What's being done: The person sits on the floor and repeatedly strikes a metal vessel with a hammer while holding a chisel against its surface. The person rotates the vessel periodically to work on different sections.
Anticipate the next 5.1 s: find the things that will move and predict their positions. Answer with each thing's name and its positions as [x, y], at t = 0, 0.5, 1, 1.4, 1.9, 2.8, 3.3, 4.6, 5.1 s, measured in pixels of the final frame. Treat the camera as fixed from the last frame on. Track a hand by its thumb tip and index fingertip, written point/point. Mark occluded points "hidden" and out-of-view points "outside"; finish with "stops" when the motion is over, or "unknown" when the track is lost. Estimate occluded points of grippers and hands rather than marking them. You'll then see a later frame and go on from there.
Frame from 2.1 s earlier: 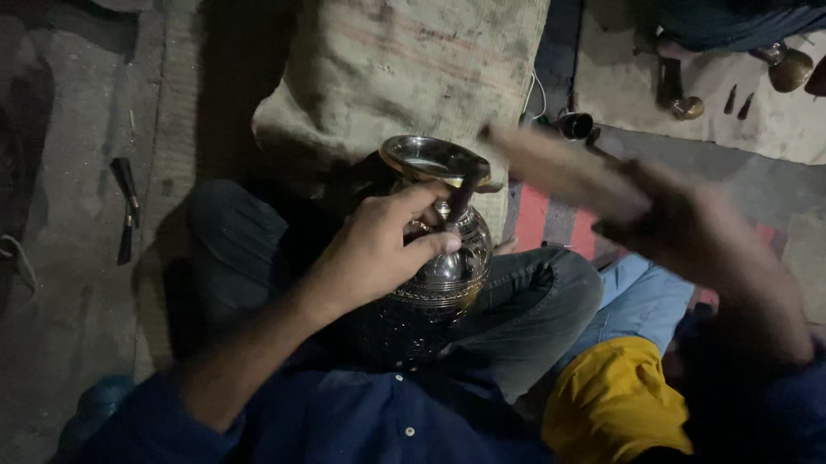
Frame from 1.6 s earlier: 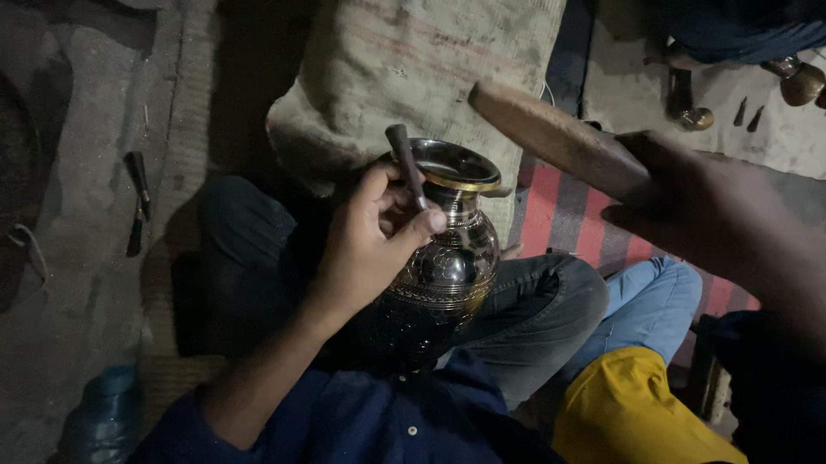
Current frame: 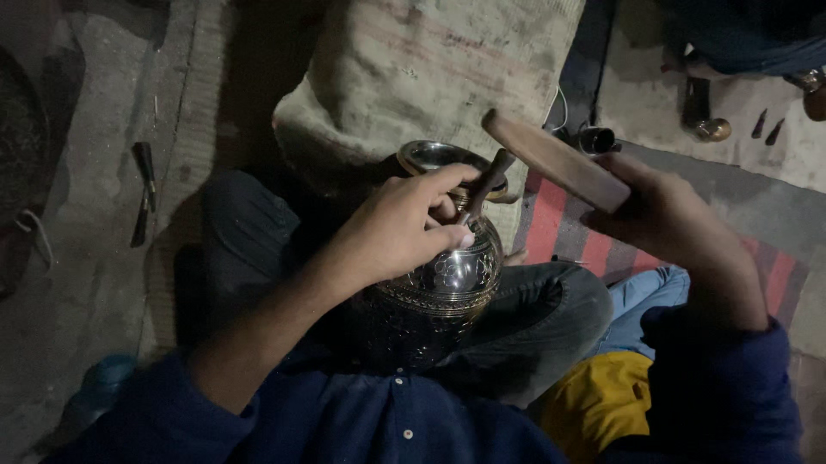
dark metal chisel: [484, 188] [489, 192] [510, 222] [432, 176] [435, 177] [442, 192] [492, 214] [442, 186] [434, 195]
wooden mallet stick: [561, 164] [637, 164] [615, 227] [595, 188] [533, 110] [548, 60] [704, 170] [614, 174] [591, 61]
left hand: [467, 238]/[479, 174] [471, 245]/[486, 176] [472, 263]/[504, 212] [453, 231]/[442, 187] [448, 228]/[438, 194] [454, 246]/[445, 210] [476, 260]/[484, 216] [446, 244]/[448, 199] [441, 245]/[434, 209]
right hand: [593, 214]/[594, 164] [599, 236]/[610, 181] [595, 273]/[615, 235] [590, 258]/[610, 202] [586, 130]/[569, 73] [589, 134]/[579, 107] [613, 245]/[646, 194] [587, 226]/[614, 177] [607, 165]/[594, 119]

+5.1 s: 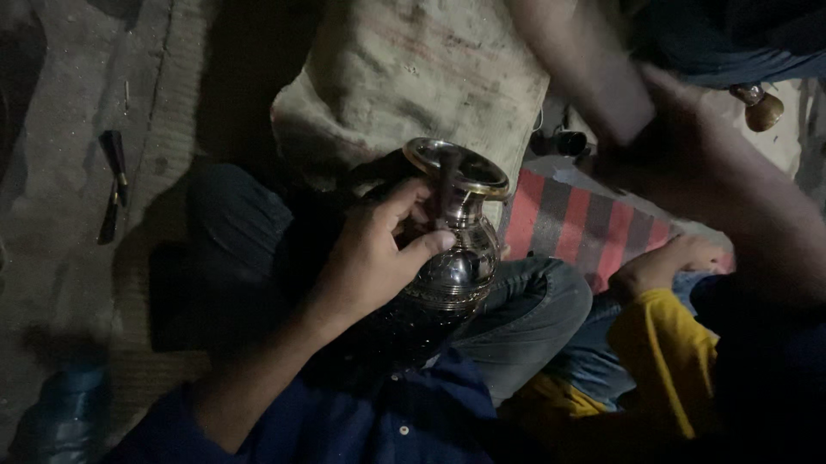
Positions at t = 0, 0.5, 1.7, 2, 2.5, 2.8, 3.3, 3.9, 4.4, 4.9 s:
dark metal chisel: [445, 191] [402, 212] [520, 308] [518, 260] [445, 208] [459, 212] [499, 241] [511, 314] [515, 322] [515, 306]
wooden mallet stick: [587, 71] [523, 141] [573, 419] [582, 347] [639, 213] [593, 151] [593, 242] [599, 390] [525, 370] [647, 397]
left hand: [453, 238]/[445, 204] [437, 240]/[414, 218] [477, 305]/[517, 300] [486, 282]/[520, 260] [460, 250]/[450, 216] [467, 258]/[465, 217] [473, 277]/[490, 243] [468, 313]/[513, 305] [472, 317]/[524, 317] [471, 310]/[509, 299]
right hand: [599, 166]/[587, 124] [610, 143]/[589, 88] [536, 388]/[601, 375] [562, 344]/[616, 304] [583, 256]/[606, 198] [588, 242]/[591, 178] [607, 317]/[627, 257] [560, 400]/[581, 376] [507, 406]/[557, 373] [536, 393]/[579, 367]

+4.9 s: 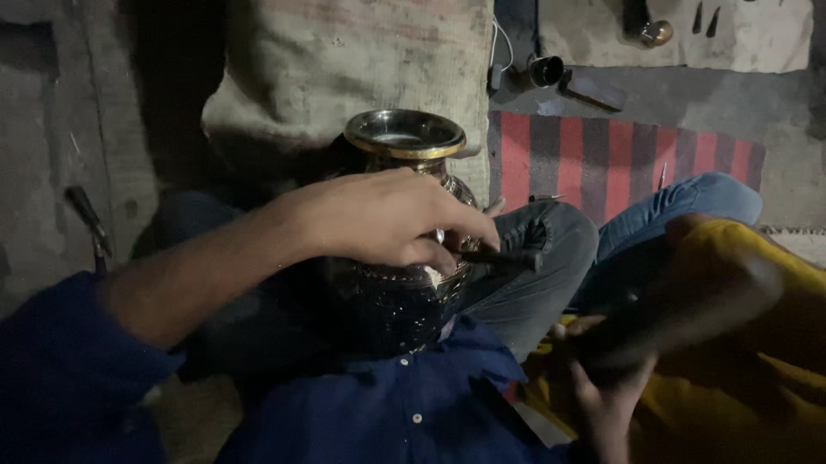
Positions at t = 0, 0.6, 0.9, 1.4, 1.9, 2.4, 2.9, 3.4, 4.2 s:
dark metal chisel: [497, 259] [409, 207] [445, 205] [493, 270] [511, 260] [484, 215] [411, 207] [450, 200] [517, 244]
wooden mallet stick: [671, 316] [649, 109] [632, 117] [658, 301] [640, 300] [655, 206] [688, 96] [551, 171] [540, 271]
left hand: [449, 275]/[490, 253] [431, 242]/[416, 198] [444, 249]/[442, 198] [450, 278]/[498, 256] [464, 272]/[508, 251] [455, 250]/[475, 211] [435, 239]/[417, 204] [451, 243]/[449, 194] [479, 267]/[524, 233]
right hand: [554, 337]/[594, 300] [597, 229]/[623, 162] [615, 222]/[627, 146] [630, 317]/[599, 291] [577, 322]/[605, 296] [599, 297]/[612, 238] [599, 179]/[603, 124] [612, 196]/[605, 142] [544, 323]/[570, 277]

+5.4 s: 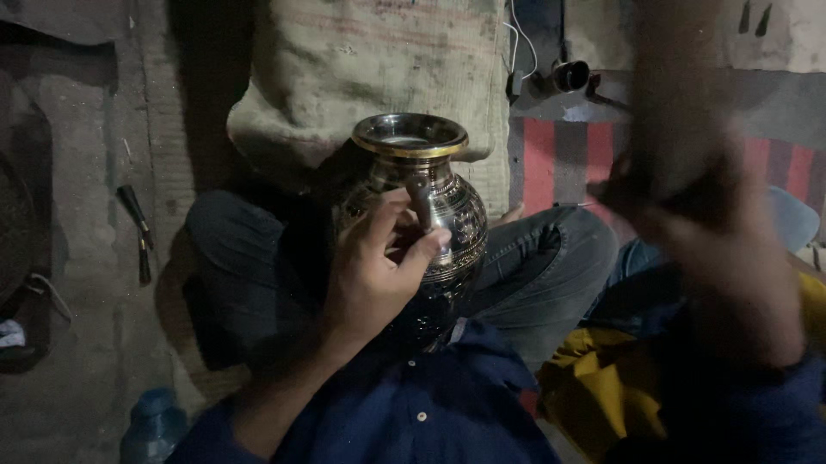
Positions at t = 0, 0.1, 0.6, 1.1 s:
dark metal chisel: [423, 208] [424, 206] [460, 196] [526, 218]
wooden mallet stick: [674, 97] [639, 99] [591, 149] [555, 252]
left hand: [443, 235]/[427, 195] [446, 235]/[430, 200] [463, 235]/[458, 197] [487, 252]/[527, 215]
right hand: [614, 181]/[621, 133] [639, 160]/[629, 114] [681, 138]/[612, 131] [564, 307]/[587, 252]

